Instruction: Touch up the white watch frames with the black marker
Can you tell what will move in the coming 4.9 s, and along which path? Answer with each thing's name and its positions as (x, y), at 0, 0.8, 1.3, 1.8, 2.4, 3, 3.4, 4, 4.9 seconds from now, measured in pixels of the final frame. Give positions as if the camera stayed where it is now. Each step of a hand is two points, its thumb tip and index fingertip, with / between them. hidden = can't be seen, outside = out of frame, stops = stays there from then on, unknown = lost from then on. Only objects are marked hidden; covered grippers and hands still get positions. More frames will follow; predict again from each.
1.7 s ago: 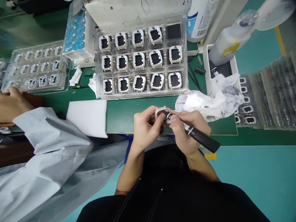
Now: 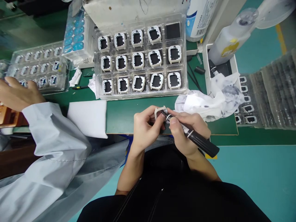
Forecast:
left hand: (165, 113)/(165, 117) (171, 115)/(166, 115) (170, 114)/(165, 117) (166, 113)/(167, 116) (165, 113)/(167, 116) (164, 113)/(167, 116) (165, 113)/(165, 117) (172, 111)/(167, 114) (165, 112)/(169, 109)

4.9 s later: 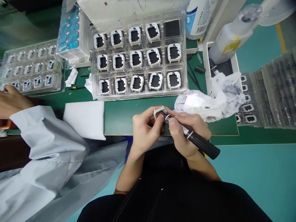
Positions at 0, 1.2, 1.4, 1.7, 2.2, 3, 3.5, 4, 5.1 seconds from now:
white watch frame: (160, 113) (158, 114) (158, 113) (158, 113) (162, 117) (164, 117) (161, 129) (169, 146) (169, 139)
black marker: (191, 134) (191, 136) (191, 135) (207, 137) (204, 136) (208, 117) (217, 128) (207, 141) (230, 140)
stained white cloth: (212, 101) (212, 101) (212, 101) (212, 101) (212, 101) (200, 105) (204, 107) (205, 108) (206, 109)
left hand: (165, 113)/(168, 110) (168, 112)/(167, 112) (169, 112)/(166, 115) (169, 108)/(165, 111) (171, 116)/(168, 115) (171, 118)/(172, 117) (167, 130)/(172, 127) (170, 142)/(180, 139) (176, 142)/(181, 137)
right hand: (169, 119)/(171, 121) (169, 123)/(176, 123) (169, 123)/(175, 122) (190, 122)/(201, 119) (187, 127)/(191, 116) (201, 111)/(194, 108) (195, 126)/(206, 113) (187, 134)/(200, 125) (207, 127)/(222, 130)

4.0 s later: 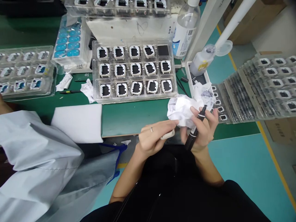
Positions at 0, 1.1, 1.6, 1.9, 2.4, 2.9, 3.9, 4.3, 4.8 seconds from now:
white watch frame: (168, 134) (168, 128) (172, 114) (171, 114) (172, 115) (172, 113) (173, 112) (174, 112) (165, 113)
black marker: (196, 128) (209, 123) (204, 124) (201, 125) (196, 125) (189, 123) (193, 122) (195, 125) (204, 125)
left hand: (168, 133)/(177, 126) (174, 130)/(178, 124) (180, 113)/(178, 113) (179, 113)/(178, 112) (180, 114)/(179, 114) (175, 114)/(178, 113) (173, 114)/(179, 111) (173, 114)/(179, 109) (173, 109)/(172, 112)
right hand: (180, 126)/(189, 117) (194, 117)/(204, 117) unknown

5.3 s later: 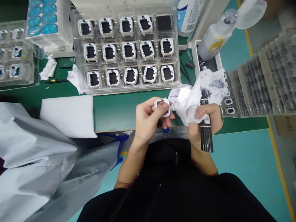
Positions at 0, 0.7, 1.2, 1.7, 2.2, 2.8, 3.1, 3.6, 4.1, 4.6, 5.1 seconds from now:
white watch frame: (162, 107) (173, 109) (172, 108) (167, 109) (163, 106) (154, 51) (166, 16) (169, 20) (169, 20) (169, 20) (175, 5)
black marker: (205, 121) (192, 121) (201, 124) (203, 122) (198, 95) (198, 108) (198, 109) (202, 111) (201, 107) (198, 107) (196, 112)
stained white cloth: (198, 96) (199, 95) (199, 94) (198, 95) (199, 91) (206, 93) stops
clear tray of watch frames: (129, 51) (129, 51) (129, 51) (129, 51) (129, 51) (129, 51) (129, 51) (129, 51) (129, 51) (129, 51) (124, 33)
left hand: (170, 102)/(171, 106) (176, 109)/(180, 108) (177, 108)/(177, 112) (177, 105)/(177, 105) (170, 101)/(172, 101) (165, 54)/(165, 62) (167, 18)/(164, 3) (166, 53)/(163, 53) (131, 86)/(123, 86) (132, 84)/(121, 87) (124, 64)/(109, 70)
right hand: (191, 109)/(194, 120) (179, 113)/(179, 118) (186, 114)/(186, 121) (189, 112)/(189, 119) (184, 96)/(187, 93) (182, 104)/(191, 104) (182, 105)/(191, 108) (187, 104)/(195, 108) (188, 101)/(193, 105) (185, 102)/(190, 107) (184, 105)/(189, 110)

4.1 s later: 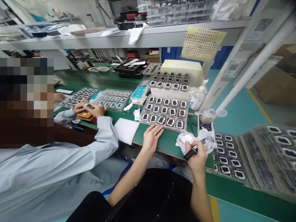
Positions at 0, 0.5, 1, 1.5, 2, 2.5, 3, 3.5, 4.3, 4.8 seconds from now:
white watch frame: (183, 104) (183, 104) (185, 103) (184, 70) (189, 78) (185, 72) stops
black marker: (195, 149) (193, 149) (192, 152) (188, 152) (190, 153) (188, 150) (175, 132) (170, 129) (172, 132) (173, 135)
clear tray of watch frames: (164, 112) (164, 112) (164, 108) (161, 76) (171, 81) (169, 77) stops
small black marker cap: (195, 124) (195, 124) (195, 124) (195, 124) (195, 124) (195, 124) (195, 124) (194, 123) (184, 119) (181, 123)
left hand: (158, 125)/(154, 124) (159, 125)/(154, 124) (160, 118)/(153, 117) (154, 82)/(151, 88) (165, 84)/(161, 91) (165, 87)/(164, 91) (176, 135)/(175, 136) (170, 130)/(171, 135) (171, 134)/(173, 136) (172, 136)/(174, 137)
right hand: (186, 143)/(190, 147) (185, 143)/(188, 148) (184, 145)/(187, 150) (184, 147)/(184, 149) (185, 145)/(186, 149) (185, 145)/(184, 147) (179, 137)/(175, 124) (193, 125)/(189, 123) (184, 118)/(182, 121) (180, 121)/(180, 124)

